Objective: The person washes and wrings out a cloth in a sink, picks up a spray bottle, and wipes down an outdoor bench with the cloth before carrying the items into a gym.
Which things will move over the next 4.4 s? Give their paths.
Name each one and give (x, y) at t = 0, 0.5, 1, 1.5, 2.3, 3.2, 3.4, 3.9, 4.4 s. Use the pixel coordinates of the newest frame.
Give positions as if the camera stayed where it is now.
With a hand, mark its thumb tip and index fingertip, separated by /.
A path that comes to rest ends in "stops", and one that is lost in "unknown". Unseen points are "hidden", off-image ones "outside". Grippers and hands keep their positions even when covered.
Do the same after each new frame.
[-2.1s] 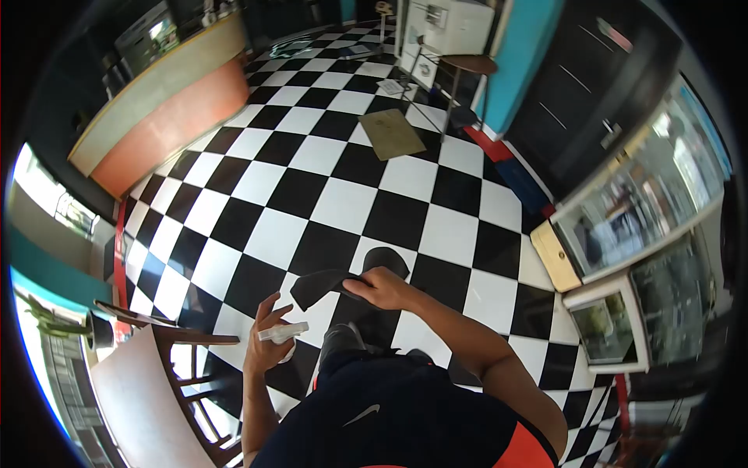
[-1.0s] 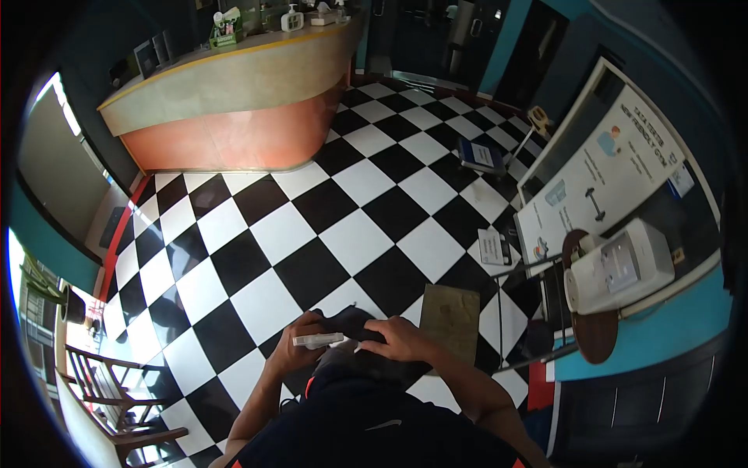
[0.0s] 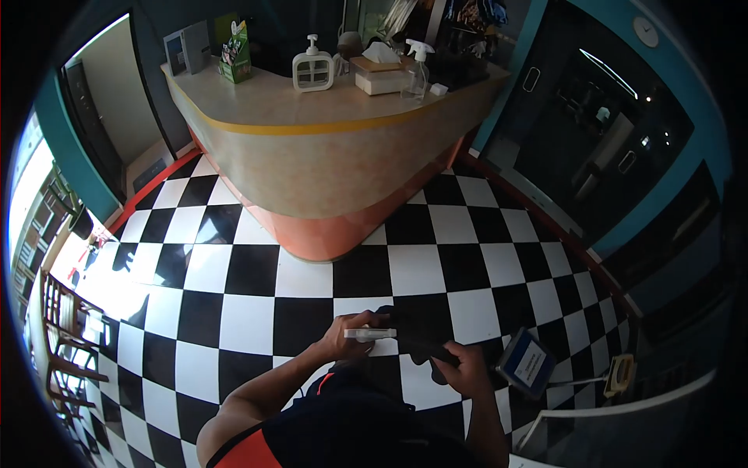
clear spray bottle with white trigger: (367, 336) (520, 219) (527, 155) (563, 142) (565, 132) (575, 116) (575, 108) (580, 111) (588, 118)
dark gray cloth: (418, 343) (536, 239) (547, 155) (574, 155) (575, 141) (583, 122) (582, 115) (587, 119) (592, 125)
left hand: (375, 337)/(375, 326) (516, 222)/(521, 217) (531, 157)/(531, 153) (562, 142)/(565, 143) (567, 133)/(566, 133) (576, 118)/(576, 117) (576, 108)/(576, 107) (581, 112)/(581, 112) (589, 119)/(590, 119)
right hand: (435, 360)/(438, 352) (556, 244)/(556, 245) (558, 154)/(557, 152) (583, 165)/(584, 167) (582, 146)/(583, 148) (589, 127)/(590, 128) (588, 117)/(589, 118) (591, 122)/(592, 124) (598, 129)/(599, 131)

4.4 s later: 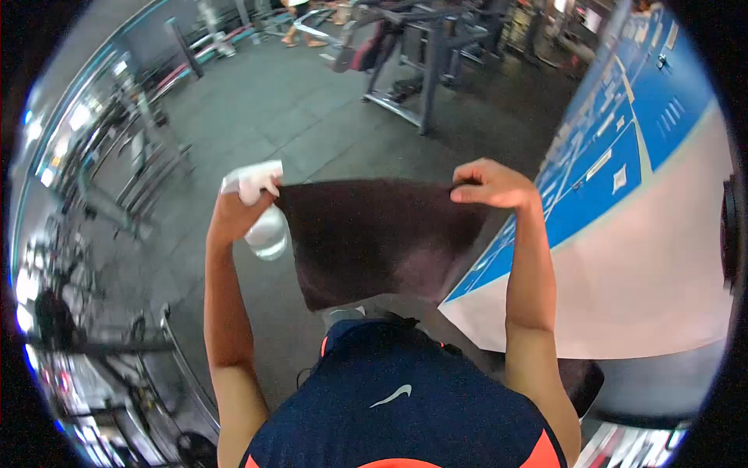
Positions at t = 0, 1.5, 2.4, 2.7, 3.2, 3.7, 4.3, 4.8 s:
clear spray bottle with white trigger: (262, 211) hidden (541, 33) (548, 39) (558, 33) (567, 34) (566, 29) (563, 26)
dark gray cloth: (380, 240) hidden (560, 43) (562, 44) (564, 37) (571, 37) (568, 33) (564, 29)

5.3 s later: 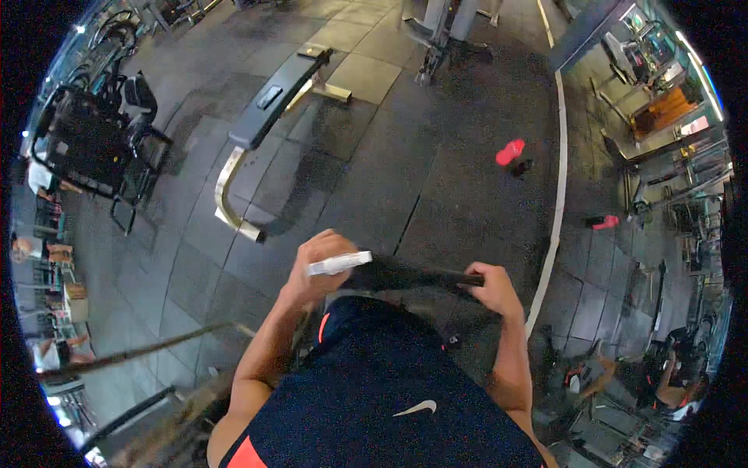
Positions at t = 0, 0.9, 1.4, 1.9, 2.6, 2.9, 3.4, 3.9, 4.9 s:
clear spray bottle with white trigger: (338, 266) outside outside outside outside outside outside outside outside
dark gray cloth: (403, 276) outside outside outside outside outside outside outside outside
left hand: (349, 267)/(354, 257) outside outside outside outside outside outside outside outside
right hand: (468, 288)/(469, 273) outside outside outside outside outside outside outside outside

